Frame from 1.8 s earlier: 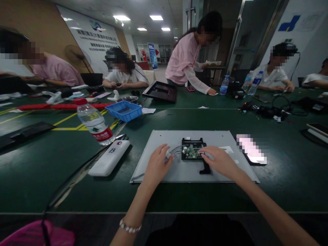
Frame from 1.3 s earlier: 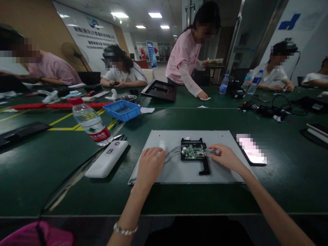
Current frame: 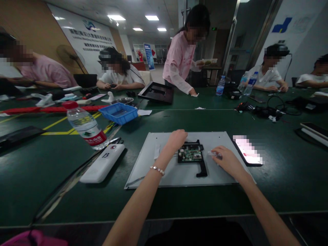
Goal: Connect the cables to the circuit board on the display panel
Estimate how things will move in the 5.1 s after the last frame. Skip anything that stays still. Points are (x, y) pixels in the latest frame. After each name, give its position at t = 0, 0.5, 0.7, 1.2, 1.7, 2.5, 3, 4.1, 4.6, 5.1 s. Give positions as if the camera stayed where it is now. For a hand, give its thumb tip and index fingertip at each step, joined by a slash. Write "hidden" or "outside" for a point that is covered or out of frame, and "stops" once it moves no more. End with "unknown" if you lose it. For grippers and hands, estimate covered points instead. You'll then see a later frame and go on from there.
small white tape piece: hidden (184, 136) (185, 137) (185, 137) (185, 137) (201, 138) hidden (194, 141) stops
translucent tape piece: (212, 154) (213, 153) (213, 153) (212, 152) (212, 152) (212, 152) hidden (213, 151) (207, 154) (204, 156)
left hand: (185, 136)/(186, 139) (185, 138)/(185, 135) (182, 144)/(182, 133) (184, 157)/(185, 138) (184, 158)/(183, 140) (183, 163)/(183, 138) (183, 166)/(184, 140) (187, 167)/(188, 140) (196, 159)/(202, 150) (199, 162)/(206, 156)
right hand: (214, 157)/(211, 153) (214, 156)/(211, 151) (214, 156)/(211, 151) (208, 145)/(205, 141) (188, 137)/(187, 138) (204, 141)/(201, 139) (197, 142)/(195, 143) (212, 153)/(210, 152) (208, 153)/(206, 153) (206, 156)/(202, 146)

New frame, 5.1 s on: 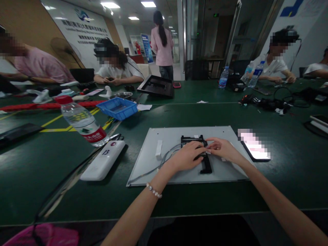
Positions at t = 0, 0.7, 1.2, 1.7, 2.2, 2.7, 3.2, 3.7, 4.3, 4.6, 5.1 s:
long white tape strip: (159, 148) (159, 148) (159, 148) (158, 150) (163, 148) (166, 154) (166, 153) (167, 152) (167, 154) (164, 148) (158, 145)
translucent tape piece: (208, 151) (209, 149) (208, 148) (208, 148) (209, 148) (209, 148) (209, 148) (211, 149) (220, 146) (219, 147) (218, 144)
left hand: (202, 158)/(210, 152) (202, 156)/(208, 148) (163, 142)/(165, 134) (159, 144)/(161, 142) (161, 140)/(161, 140) (166, 152)/(167, 151) (170, 161)/(170, 156) (173, 153)/(171, 149) (164, 156)/(169, 155) (159, 157)/(164, 158) (160, 155)/(161, 157)
right hand: (210, 151)/(205, 141) (211, 148)/(207, 144) (213, 144)/(208, 143) (213, 145)/(208, 144) (214, 144)/(209, 143) (213, 145)/(208, 144) (212, 147)/(207, 145) (209, 152)/(208, 150) (222, 144)/(221, 145) (220, 143)/(217, 141) (215, 147)/(213, 143)

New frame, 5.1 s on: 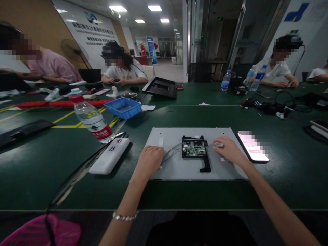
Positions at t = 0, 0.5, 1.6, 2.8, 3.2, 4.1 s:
small white tape piece: (198, 137) (198, 136) (210, 134) stops
left hand: (163, 153)/(164, 155) (165, 151)/(166, 148) (189, 142)/(189, 129) (187, 156)/(188, 133) stops
right hand: (215, 147)/(213, 143) (198, 136)/(195, 136) (213, 137)/(210, 133) (218, 149)/(215, 147) (224, 151)/(221, 151) (212, 135)/(209, 135)

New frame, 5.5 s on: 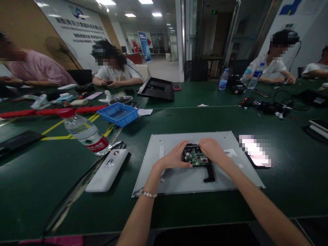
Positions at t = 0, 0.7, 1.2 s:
right hand: (201, 146)/(200, 147) (217, 145)/(214, 141) (224, 156)/(220, 153)

